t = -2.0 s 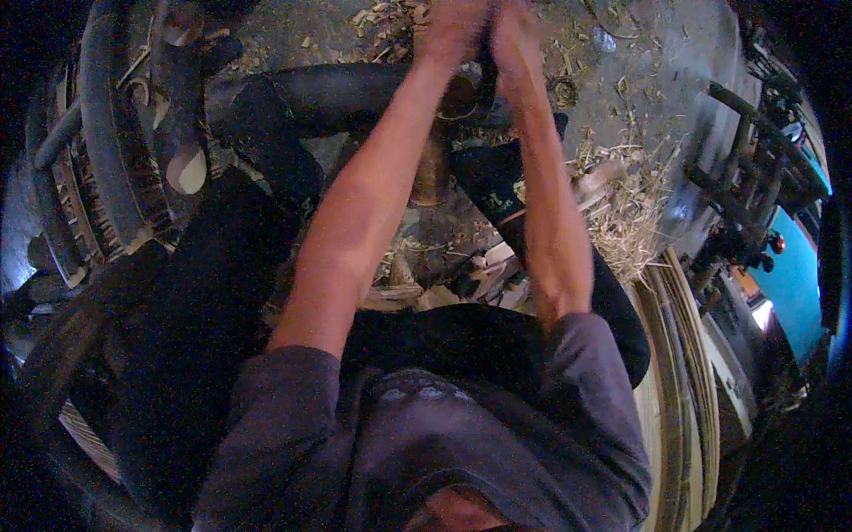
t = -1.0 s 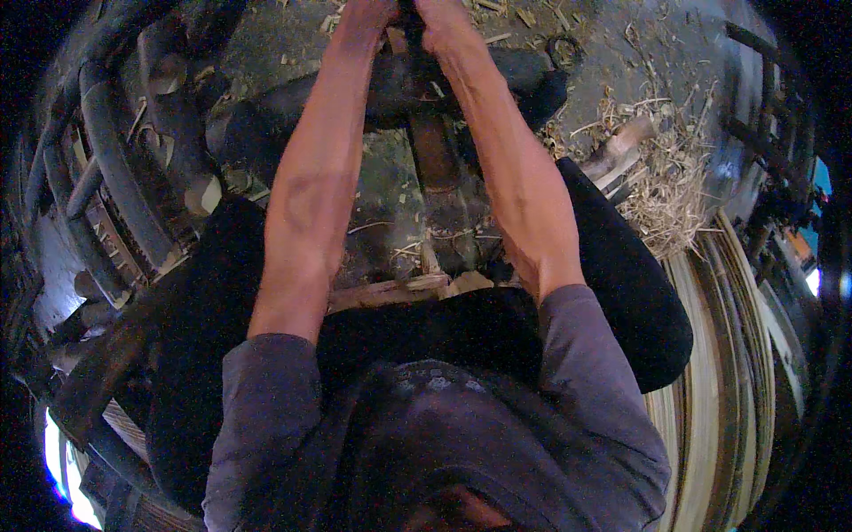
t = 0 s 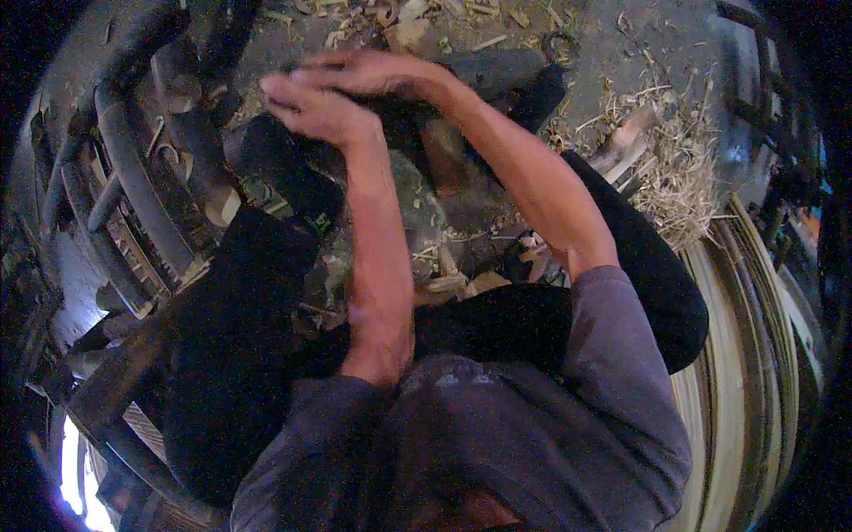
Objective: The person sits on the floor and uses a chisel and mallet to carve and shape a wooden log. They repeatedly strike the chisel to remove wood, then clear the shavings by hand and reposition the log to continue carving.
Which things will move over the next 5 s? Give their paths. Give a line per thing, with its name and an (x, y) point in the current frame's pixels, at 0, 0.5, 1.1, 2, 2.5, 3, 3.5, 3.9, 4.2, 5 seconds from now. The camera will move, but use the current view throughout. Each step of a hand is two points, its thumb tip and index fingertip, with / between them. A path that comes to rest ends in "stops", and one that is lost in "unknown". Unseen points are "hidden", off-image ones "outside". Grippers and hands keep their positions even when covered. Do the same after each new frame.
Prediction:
carving knife with thick black handle: (333, 88) (556, 65) (475, 155) (453, 157) (418, 144) (493, 100) outside (451, 9) (403, 28) (508, 58)
left hand: (278, 58)/(294, 46) (459, 36)/(495, 70) (444, 98)/(451, 108) (439, 99)/(430, 118) (436, 108)/(412, 111) (467, 57)/(479, 79) outside/(527, 6) outside outside (563, 34)/(571, 33)
right hand: (309, 61)/(306, 56) (562, 82)/(596, 49) (468, 159)/(459, 109) (434, 167)/(437, 112) (386, 143)/(419, 106) (492, 119)/(485, 74) outside outside outside (550, 42)/(529, 31)

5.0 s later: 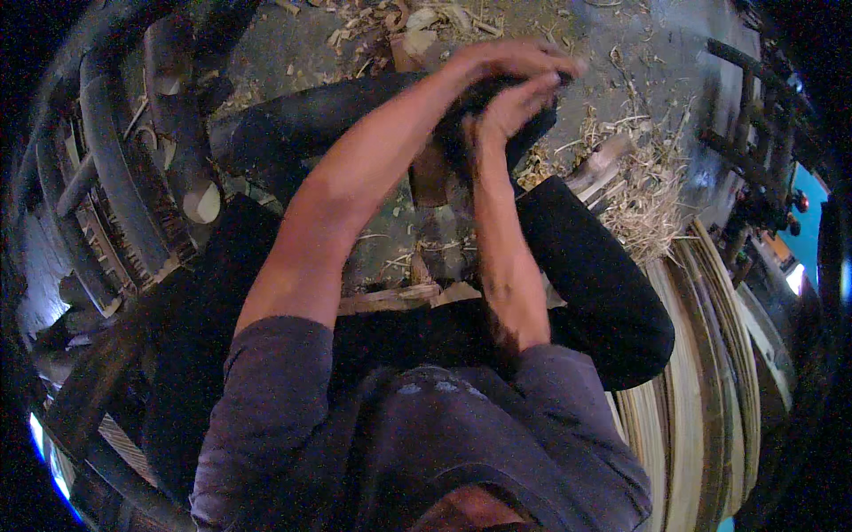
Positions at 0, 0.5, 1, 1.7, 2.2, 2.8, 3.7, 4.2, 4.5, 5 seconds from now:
carving knife with thick black handle: (513, 84) (362, 34) (433, 40) (473, 26) (592, 55) (449, 136) (488, 105) (396, 140) (371, 110) (369, 105)
left hand: (570, 71)/(575, 70) (357, 5)/(343, 1) outside (489, 0)/(488, 4) outside (482, 143)/(439, 128) (474, 72)/(472, 91) (423, 110)/(393, 129) (413, 95)/(368, 104) (408, 92)/(369, 83)
right hand: (559, 78)/(537, 61) (371, 26)/(350, 41) (458, 0)/outside (472, 3)/(491, 1) (631, 96)/(643, 88) (430, 154)/(463, 119) (475, 123)/(466, 91) (377, 161)/(408, 99) (349, 120)/(402, 79) (354, 121)/(407, 82)

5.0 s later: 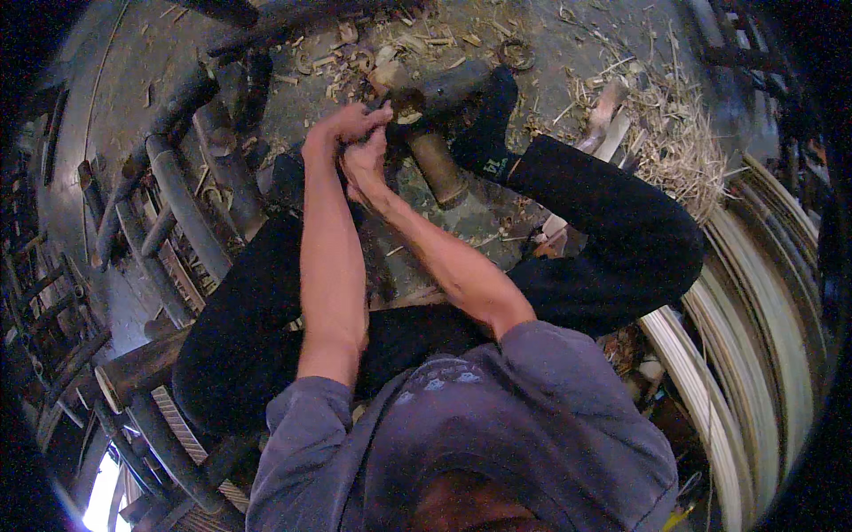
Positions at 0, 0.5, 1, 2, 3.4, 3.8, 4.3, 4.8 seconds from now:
carving knife with thick black handle: (373, 136) (366, 122) (455, 121) (416, 144) (420, 216) stops
dark bamboo log with carved holes: (397, 102) (397, 102) (397, 102) (397, 102) (387, 117) (386, 105) (382, 108) hidden
left hand: (391, 113)/(367, 119) (386, 115)/(370, 115) (451, 93)/(454, 122) (435, 126)/(407, 137) (363, 101)/(370, 108) (340, 119)/(353, 131) (305, 126)/(325, 110) unknown
right hand: (352, 144)/(386, 105) (345, 125)/(369, 108) (445, 129)/(436, 103) (398, 143)/(414, 112) (421, 223)/(412, 190) (495, 49)/(514, 43) (508, 54)/(499, 52) unknown

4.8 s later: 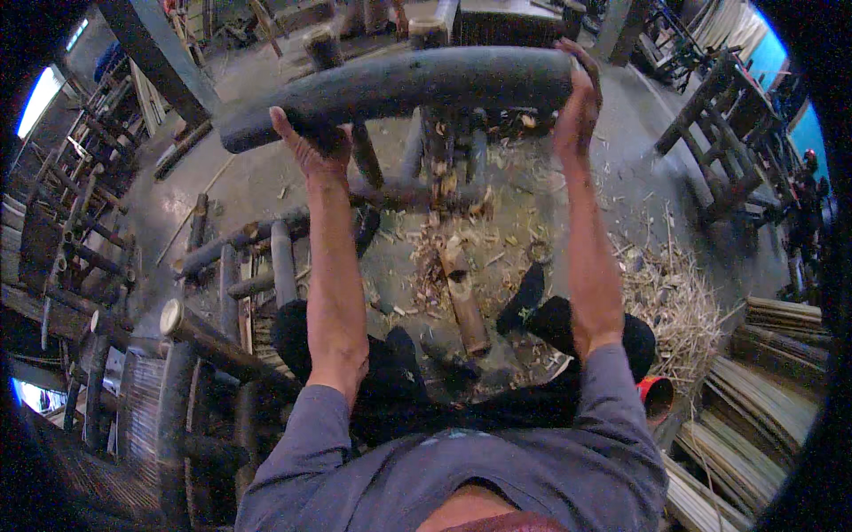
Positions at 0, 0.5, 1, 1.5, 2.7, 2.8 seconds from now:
dark bamboo log with carved holes: (406, 82) (395, 0) (409, 32) outside (461, 15) (459, 16)
left hand: (269, 110)/(303, 87) (289, 16)/(300, 14) (449, 121)/(419, 67) (386, 50)/outside (392, 22)/outside (390, 23)/outside
right hand: (579, 68)/(565, 47) outside (470, 124)/(442, 120) outside (538, 20)/(536, 32) (530, 13)/(528, 23)

